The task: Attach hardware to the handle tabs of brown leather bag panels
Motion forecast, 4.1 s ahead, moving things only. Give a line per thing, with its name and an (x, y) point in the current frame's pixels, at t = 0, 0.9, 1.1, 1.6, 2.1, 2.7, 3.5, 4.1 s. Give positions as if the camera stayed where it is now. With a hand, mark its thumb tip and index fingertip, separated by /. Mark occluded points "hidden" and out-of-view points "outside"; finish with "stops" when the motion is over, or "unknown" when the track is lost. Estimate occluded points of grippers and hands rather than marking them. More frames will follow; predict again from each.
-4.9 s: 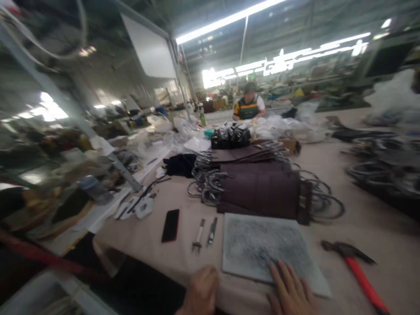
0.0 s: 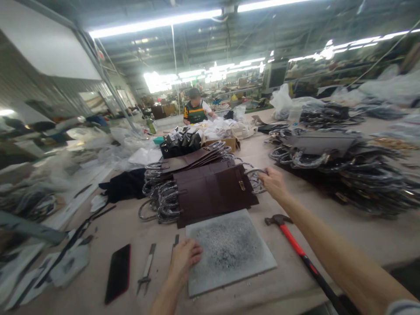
brown leather bag panel with wrapped handles: (211, 192) (205, 211) (206, 218) stops
silver two-pronged punch: (147, 269) (147, 269) (147, 269) (147, 269) (138, 264) (149, 259) (170, 267) (174, 267)
left hand: (194, 239)/(194, 240) (186, 209)/(184, 208) (186, 238)/(185, 233) (142, 261)/(145, 256) (147, 268)/(142, 270) (164, 261)/(161, 256) (186, 272)/(182, 269) (188, 272)/(185, 269)
right hand: (258, 174)/(262, 178) (231, 294)/(232, 302) (228, 304)/(231, 313) (222, 297)/(229, 306) (243, 283)/(249, 281) (208, 271)/(201, 258) stops

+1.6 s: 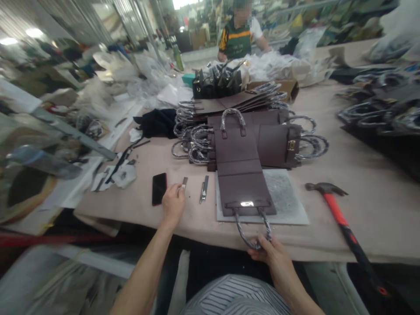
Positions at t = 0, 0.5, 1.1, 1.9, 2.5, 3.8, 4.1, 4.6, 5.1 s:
silver two-pronged punch: (183, 187) (180, 189) (196, 187) (216, 198) (220, 198) (213, 205) (211, 205) (217, 196) (230, 193)
left hand: (180, 188)/(182, 186) (183, 194)/(180, 194) (202, 193)/(198, 189) (221, 206)/(218, 203) (223, 207)/(221, 204) (220, 212)/(220, 208) (220, 212)/(219, 208) (222, 205)/(223, 204) (227, 202)/(228, 201)
right hand: (255, 233)/(255, 239) (279, 231)/(281, 230) (240, 211)/(234, 201) (239, 213)/(234, 200) (240, 212)/(234, 200) (229, 199)/(235, 195) (228, 199)/(235, 195) (230, 199)/(234, 194) (233, 194)/(234, 192)

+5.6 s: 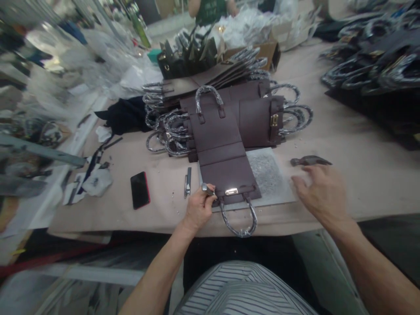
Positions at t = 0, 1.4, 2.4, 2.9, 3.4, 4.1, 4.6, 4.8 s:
claw hammer with red and black handle: (328, 194) (287, 201) (311, 190) stops
silver two-pronged punch: (207, 190) (214, 188) (212, 192) (189, 186) (221, 183) (230, 191) (235, 193) (235, 193)
left hand: (212, 195)/(215, 191) (214, 195)/(217, 196) (216, 196)/(216, 192) (203, 187)/(201, 189) (231, 185)/(231, 181) (242, 191)/(243, 185) (246, 192)/(247, 188) (247, 192)/(248, 188)
right hand: (294, 177)/(298, 171) (258, 188)/(259, 199) (246, 196)/(246, 179) (238, 202)/(241, 180) (264, 203)/(256, 198) (261, 205)/(254, 197) (264, 206)/(259, 200) (263, 205)/(259, 200)

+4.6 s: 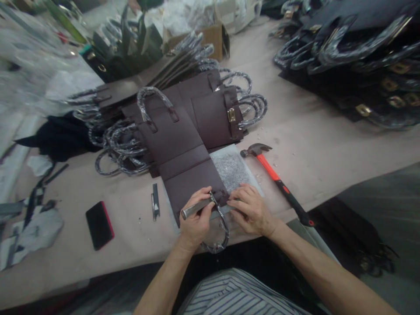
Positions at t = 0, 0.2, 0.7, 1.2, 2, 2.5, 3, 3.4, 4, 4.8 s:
claw hammer with red and black handle: (276, 179) (276, 179) (276, 179) (276, 179) (276, 179) (277, 180) (287, 191) (296, 213) (290, 222) (295, 221)
silver two-pronged punch: (198, 207) (199, 207) (202, 207) (203, 211) (207, 202) (216, 193) (215, 193) (217, 196) stops
left hand: (211, 202)/(211, 198) (212, 202)/(212, 198) (212, 202)/(213, 199) (212, 203)/(215, 200) (214, 199)/(218, 196) (218, 196)/(222, 194) (217, 197)/(221, 196) (218, 198)/(221, 196) (218, 199)/(223, 196) (223, 196)/(223, 198)
right hand: (233, 211)/(227, 206) (232, 210)/(227, 206) (232, 211)/(228, 206) (233, 210)/(228, 205) (232, 209)/(228, 206) (280, 184)/(284, 179) (278, 178)/(279, 188) (286, 229)/(303, 234) (290, 234)/(305, 239) (298, 229)/(307, 235)

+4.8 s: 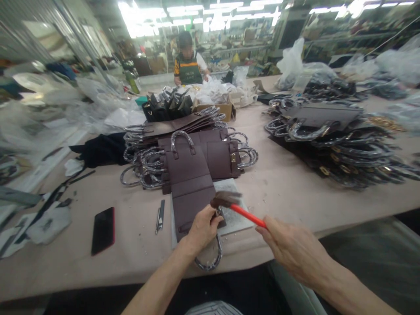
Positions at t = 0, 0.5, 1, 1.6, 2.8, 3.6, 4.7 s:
claw hammer with red and black handle: (264, 224) (266, 204) stops
silver two-pronged punch: (217, 213) (218, 209) (216, 209) (135, 211) (138, 214) stops
left hand: (219, 216)/(220, 217) (219, 216)/(218, 218) (218, 212)/(218, 214) (138, 215)/(133, 226) (179, 231)/(186, 232) (156, 220)/(161, 217) (155, 213)/(154, 217)
right hand: (263, 224)/(272, 235) (265, 204)/(270, 217) (218, 225)/(217, 214) (219, 226)/(218, 213) (217, 220)/(213, 223) (205, 223)/(201, 220) (204, 220)/(200, 220)

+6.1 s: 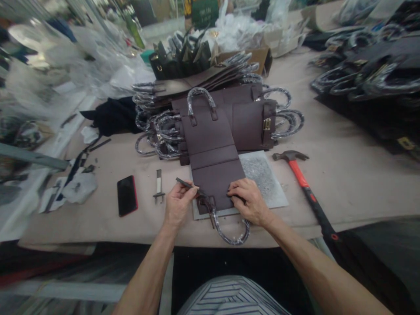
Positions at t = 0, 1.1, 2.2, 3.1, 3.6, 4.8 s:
flat dark steel chisel: (187, 185) (205, 200) (205, 198) (210, 192) (212, 193) (212, 188)
left hand: (196, 187)/(191, 183) (212, 201)/(211, 196) (213, 199)/(211, 195) (217, 194)/(220, 194) stops

